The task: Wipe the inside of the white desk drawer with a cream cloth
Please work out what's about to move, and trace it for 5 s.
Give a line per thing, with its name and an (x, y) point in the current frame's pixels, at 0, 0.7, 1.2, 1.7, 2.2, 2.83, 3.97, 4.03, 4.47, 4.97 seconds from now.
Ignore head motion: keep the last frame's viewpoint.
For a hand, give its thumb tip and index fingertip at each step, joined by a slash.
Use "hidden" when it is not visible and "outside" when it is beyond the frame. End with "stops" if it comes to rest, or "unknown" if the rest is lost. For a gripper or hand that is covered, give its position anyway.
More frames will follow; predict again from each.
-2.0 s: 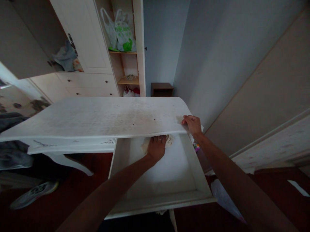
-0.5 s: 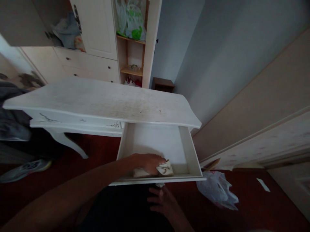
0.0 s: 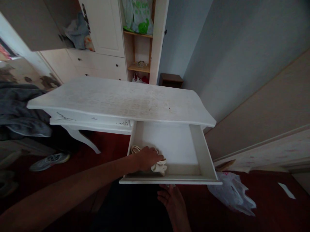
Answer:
cream cloth: (155, 164) (154, 131) (155, 131) (155, 170) (153, 146) (153, 133) hidden hidden (189, 169) (182, 161)
left hand: (154, 163)/(162, 160) (152, 130)/(158, 128) (146, 131)/(154, 122) (143, 176)/(146, 166) (146, 142)/(152, 137) (147, 128)/(150, 126) unknown

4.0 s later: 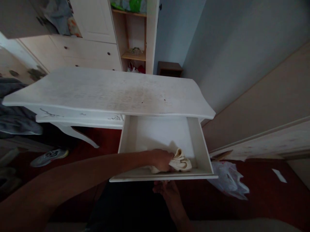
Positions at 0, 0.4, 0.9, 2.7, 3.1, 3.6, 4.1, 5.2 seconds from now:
cream cloth: hidden (184, 163) (177, 155) hidden (171, 137) (192, 139) (212, 158) (197, 170)

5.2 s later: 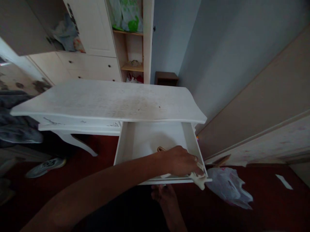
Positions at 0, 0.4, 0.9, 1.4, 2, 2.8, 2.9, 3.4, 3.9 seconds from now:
cream cloth: (190, 173) (127, 133) (117, 155) (92, 189) (102, 142) (113, 152) (112, 160) (107, 173) (113, 136)
white desk drawer: (160, 151) (161, 153) (161, 153) (161, 153) (166, 154) (166, 153) (166, 153) (163, 153) (163, 155)
left hand: (192, 171)/(200, 176) (121, 134)/(139, 131) (106, 159)/(127, 157) (93, 185)/(112, 172) (97, 140)/(92, 133) (112, 150)/(115, 146) (110, 160)/(113, 155) (101, 177)/(104, 172) (121, 132)/(119, 125)
right hand: (160, 185)/(158, 184) (159, 186)/(158, 186) (160, 187)/(160, 185) (160, 186)/(159, 186) (165, 188)/(166, 187) (165, 186)/(164, 185) (164, 185)/(163, 186) (162, 185)/(162, 185) (161, 186)/(161, 187)

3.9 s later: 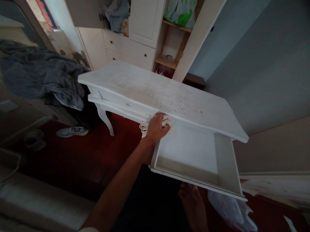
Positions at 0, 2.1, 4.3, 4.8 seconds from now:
cream cloth: (157, 125) hidden (242, 161) (232, 151)
right hand: (193, 186)/(189, 187) (195, 193)/(190, 187) (251, 165)/(253, 160) (230, 151)/(231, 143)

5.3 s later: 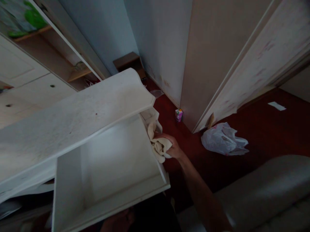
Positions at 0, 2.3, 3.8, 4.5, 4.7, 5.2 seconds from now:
cream cloth: (159, 143) (158, 179) (177, 189) (170, 188) (170, 186) (162, 188)
white desk drawer: hidden (106, 177) hidden (101, 148) (105, 143) (108, 140)
right hand: (156, 152)/(152, 140) (167, 186)/(152, 174) (177, 186)/(186, 169) (172, 186)/(181, 168) (170, 182)/(180, 165) (162, 185)/(172, 167)

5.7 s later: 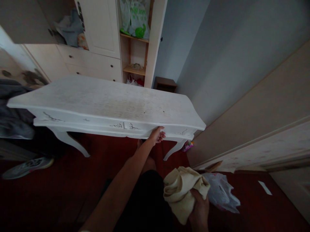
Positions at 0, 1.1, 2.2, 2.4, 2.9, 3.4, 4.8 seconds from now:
cream cloth: (185, 191) (182, 136) (133, 133) (131, 133) (137, 143) (124, 138) (177, 147)
left hand: (163, 128)/(164, 134) (117, 104)/(120, 104) (119, 109)/(120, 108) stops
right hand: (192, 187)/(195, 178) (178, 129)/(185, 129) (128, 137)/(132, 125) (125, 139)/(125, 127) (140, 145)/(142, 135) (130, 137)/(126, 129) (180, 145)/(180, 139)

